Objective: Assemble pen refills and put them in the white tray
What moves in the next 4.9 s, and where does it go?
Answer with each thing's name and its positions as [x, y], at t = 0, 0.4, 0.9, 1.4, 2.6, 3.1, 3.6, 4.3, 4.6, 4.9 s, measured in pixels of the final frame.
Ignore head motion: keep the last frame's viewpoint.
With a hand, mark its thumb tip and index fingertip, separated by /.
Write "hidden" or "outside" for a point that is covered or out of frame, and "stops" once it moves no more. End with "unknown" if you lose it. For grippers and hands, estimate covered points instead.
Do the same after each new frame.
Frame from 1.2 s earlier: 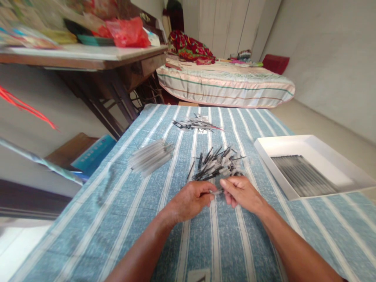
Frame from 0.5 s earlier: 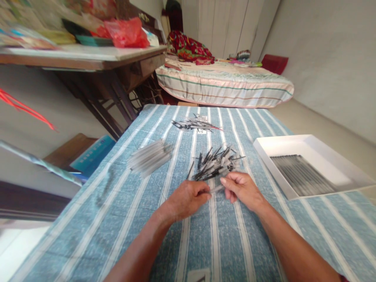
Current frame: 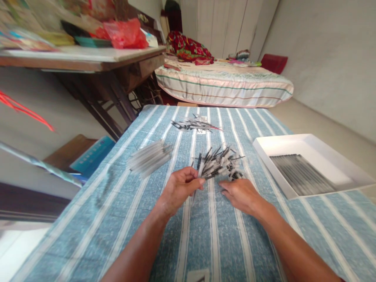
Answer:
translucent pen barrel: [199, 173] [190, 171] [195, 175] [196, 177] [304, 148] [312, 167] hidden hidden hidden hidden
left hand: [205, 180]/[200, 182] [198, 171]/[194, 167] [202, 174]/[197, 173] [204, 175]/[200, 176] [185, 163]/[185, 164] [173, 158]/[172, 158] [162, 157]/[162, 158] [164, 167]/[164, 167] [164, 167]/[164, 171] [164, 169]/[165, 172]
right hand: [224, 191]/[223, 193] [216, 198]/[220, 198] [210, 198]/[215, 197] [212, 195]/[215, 199] [310, 160]/[308, 164] [322, 172]/[322, 177] [321, 173]/[324, 179] [245, 168]/[244, 176] [219, 174]/[219, 177] [213, 178]/[212, 182]

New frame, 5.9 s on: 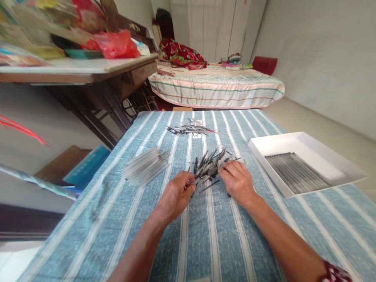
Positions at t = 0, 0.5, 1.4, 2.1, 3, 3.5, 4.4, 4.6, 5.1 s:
translucent pen barrel: [194, 183] [194, 184] [191, 173] [200, 179] [209, 189] stops
left hand: [193, 187]/[196, 182] [193, 188]/[198, 186] [194, 179]/[195, 175] [201, 185]/[205, 173] [212, 196]/[216, 187] [211, 196]/[214, 192] [209, 198]/[213, 196] stops
right hand: [222, 173]/[217, 171] [221, 174]/[216, 173] [233, 167]/[227, 165] [230, 194]/[230, 198] [217, 187]/[216, 185] [216, 190]/[214, 187] [212, 186]/[217, 195] stops

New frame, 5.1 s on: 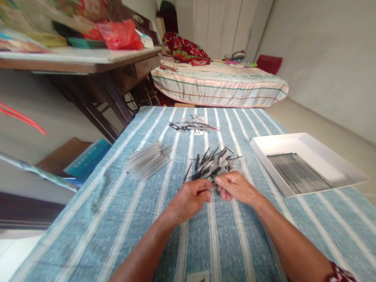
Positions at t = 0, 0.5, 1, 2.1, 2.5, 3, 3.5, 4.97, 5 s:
translucent pen barrel: [210, 187] [211, 187] [211, 185] [186, 172] [187, 172] [189, 173] [190, 175] [306, 165] [306, 164]
left hand: [210, 195]/[215, 194] [211, 195]/[215, 195] [209, 192]/[212, 193] [192, 168]/[188, 167] [186, 166]/[183, 167] [192, 169]/[189, 171] [192, 170]/[190, 172] [197, 171]/[194, 170] [197, 171]/[194, 170]
right hand: [214, 182]/[220, 192] [215, 181]/[222, 191] [215, 180]/[221, 189] [226, 176]/[223, 173] [211, 188]/[211, 188] [208, 188]/[210, 189] [209, 186]/[211, 190] [316, 169]/[315, 174] [316, 169]/[315, 174]

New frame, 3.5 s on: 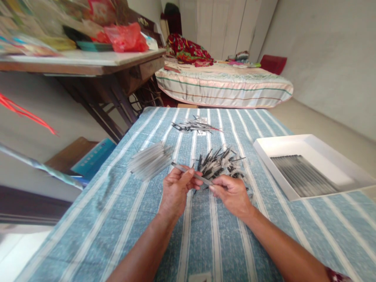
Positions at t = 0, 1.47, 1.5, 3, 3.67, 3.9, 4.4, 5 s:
translucent pen barrel: [193, 175] [312, 167] [312, 167] hidden hidden hidden hidden hidden
left hand: [195, 170]/[193, 172] [200, 172]/[197, 170] [200, 171]/[197, 170] [172, 168]/[172, 170] [196, 178]/[198, 177] [199, 180]/[201, 180] [200, 182]/[202, 183] [200, 186]/[202, 190]
right hand: [211, 187]/[214, 190] [322, 172]/[321, 176] [322, 172]/[321, 176] [233, 170]/[229, 169] [223, 179]/[218, 179] [222, 182]/[219, 185] [221, 181]/[217, 184] [225, 180]/[219, 179]

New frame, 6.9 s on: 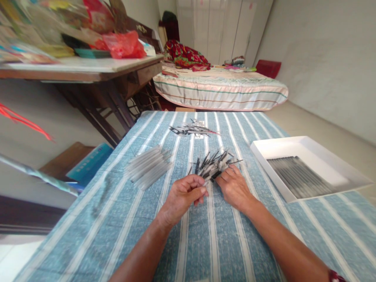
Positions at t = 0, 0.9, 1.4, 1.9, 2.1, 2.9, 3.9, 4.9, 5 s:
translucent pen barrel: [204, 184] [208, 185] [207, 186] [209, 189] [210, 192] [211, 196] [213, 197] stops
left hand: [208, 189]/[205, 185] [210, 192]/[208, 188] [209, 192]/[211, 184] [211, 196]/[214, 188] [213, 198]/[216, 191] [213, 202]/[216, 200] [212, 204]/[216, 204] stops
right hand: [221, 181]/[217, 184] [217, 182]/[219, 177] [230, 187]/[228, 192] [226, 192]/[225, 195] [220, 192]/[219, 189] [217, 196]/[215, 197] [215, 190]/[221, 203] [215, 194]/[221, 204] [215, 194]/[222, 204]

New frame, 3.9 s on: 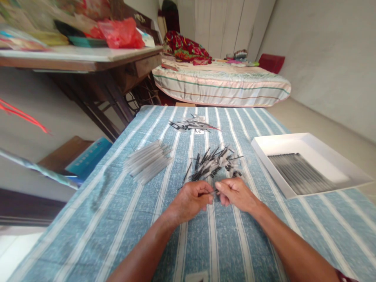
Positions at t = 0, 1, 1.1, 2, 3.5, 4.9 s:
translucent pen barrel: [212, 193] [210, 194] [210, 195] [211, 194] [188, 173] [194, 179]
left hand: [211, 199]/[215, 199] [211, 201]/[215, 201] [212, 201]/[215, 202] [212, 199]/[215, 201] [188, 166]/[187, 169] [196, 172]/[194, 176]
right hand: [215, 185]/[220, 198] [214, 189]/[220, 199] [214, 190]/[221, 200] [214, 190]/[219, 197] [218, 187]/[218, 193] [210, 193]/[212, 197]

